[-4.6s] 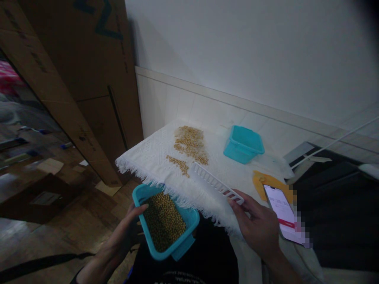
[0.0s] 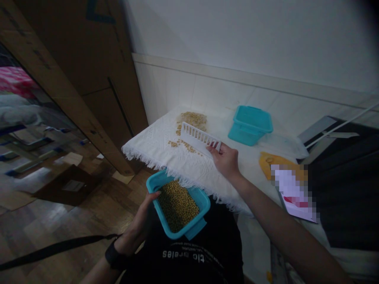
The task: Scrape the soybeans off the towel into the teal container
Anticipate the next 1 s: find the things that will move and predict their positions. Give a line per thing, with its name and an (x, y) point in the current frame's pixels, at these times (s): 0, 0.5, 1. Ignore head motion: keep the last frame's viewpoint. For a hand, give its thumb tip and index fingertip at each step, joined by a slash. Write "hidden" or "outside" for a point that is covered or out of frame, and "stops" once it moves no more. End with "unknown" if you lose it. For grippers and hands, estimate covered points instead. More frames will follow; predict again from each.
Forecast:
white slotted plastic scraper: (200, 139) (197, 141) (218, 157)
right hand: (206, 147)/(206, 149) (204, 148)/(204, 150) (227, 165)/(226, 169)

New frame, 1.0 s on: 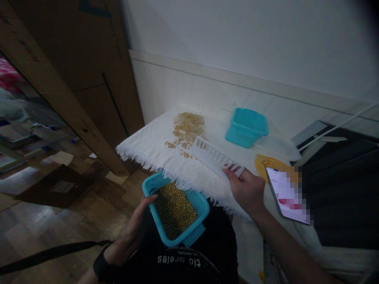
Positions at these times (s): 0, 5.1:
white slotted plastic scraper: (216, 159) (191, 145)
right hand: (225, 167)/(224, 171) (199, 151)/(200, 156)

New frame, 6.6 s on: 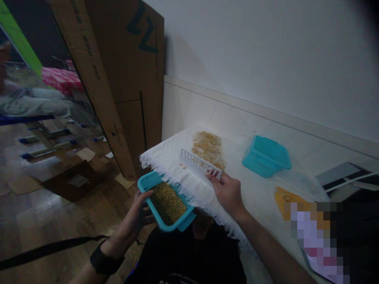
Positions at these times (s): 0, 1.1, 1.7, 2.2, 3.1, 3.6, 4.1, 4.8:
teal container with soybeans: (166, 202) (166, 203) (163, 199) (162, 198) stops
white slotted plastic scraper: (200, 167) (207, 162) (201, 166) (197, 169) (200, 156) (202, 157) (197, 160) (199, 167)
right hand: (208, 173)/(207, 177) (214, 169)/(213, 174) (209, 173)/(209, 177) (205, 174)/(204, 178) (206, 162)/(205, 168) (206, 163)/(207, 169) (203, 166)/(203, 172) (206, 174)/(205, 179)

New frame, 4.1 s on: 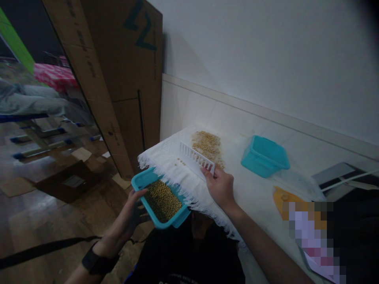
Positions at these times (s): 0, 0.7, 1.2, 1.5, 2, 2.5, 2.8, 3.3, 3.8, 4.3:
teal container with soybeans: (161, 199) (160, 198) (160, 197) (160, 198) (160, 197) (160, 197) (160, 197) (161, 198) (161, 199) (166, 205)
white slotted plastic scraper: (197, 161) (199, 167) (209, 162) (209, 162) (204, 162) (192, 159) (187, 165) (186, 167) (188, 167) (213, 155)
right hand: (202, 167)/(202, 173) (205, 175)/(204, 180) (212, 171)/(211, 174) (214, 169)/(214, 174) (207, 170)/(206, 175) (198, 165)/(197, 168) (197, 170)/(195, 171) (196, 172)/(195, 173) (197, 173)/(196, 173) (219, 159)/(218, 160)

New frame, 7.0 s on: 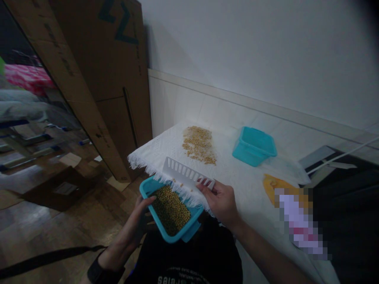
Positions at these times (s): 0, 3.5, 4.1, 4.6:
white slotted plastic scraper: (188, 177) (230, 185) (235, 178) (233, 178)
right hand: (196, 184)/(195, 189) (236, 195)/(234, 201) (243, 185)/(241, 191) (241, 184)/(239, 192)

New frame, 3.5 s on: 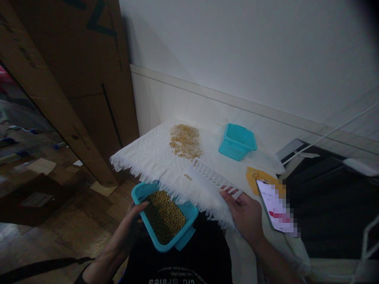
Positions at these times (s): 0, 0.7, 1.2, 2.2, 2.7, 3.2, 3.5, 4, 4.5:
white slotted plastic scraper: (216, 181) (220, 173) (218, 174) (216, 179) (211, 177) (198, 197) (220, 168) (215, 173) (210, 175)
right hand: (221, 189)/(220, 195) (227, 179)/(226, 185) (225, 178)/(225, 186) (222, 187)/(221, 193) (217, 184)/(215, 188) (210, 198)/(206, 201) (227, 173)/(227, 177) (222, 180)/(222, 184) (218, 182)/(218, 186)

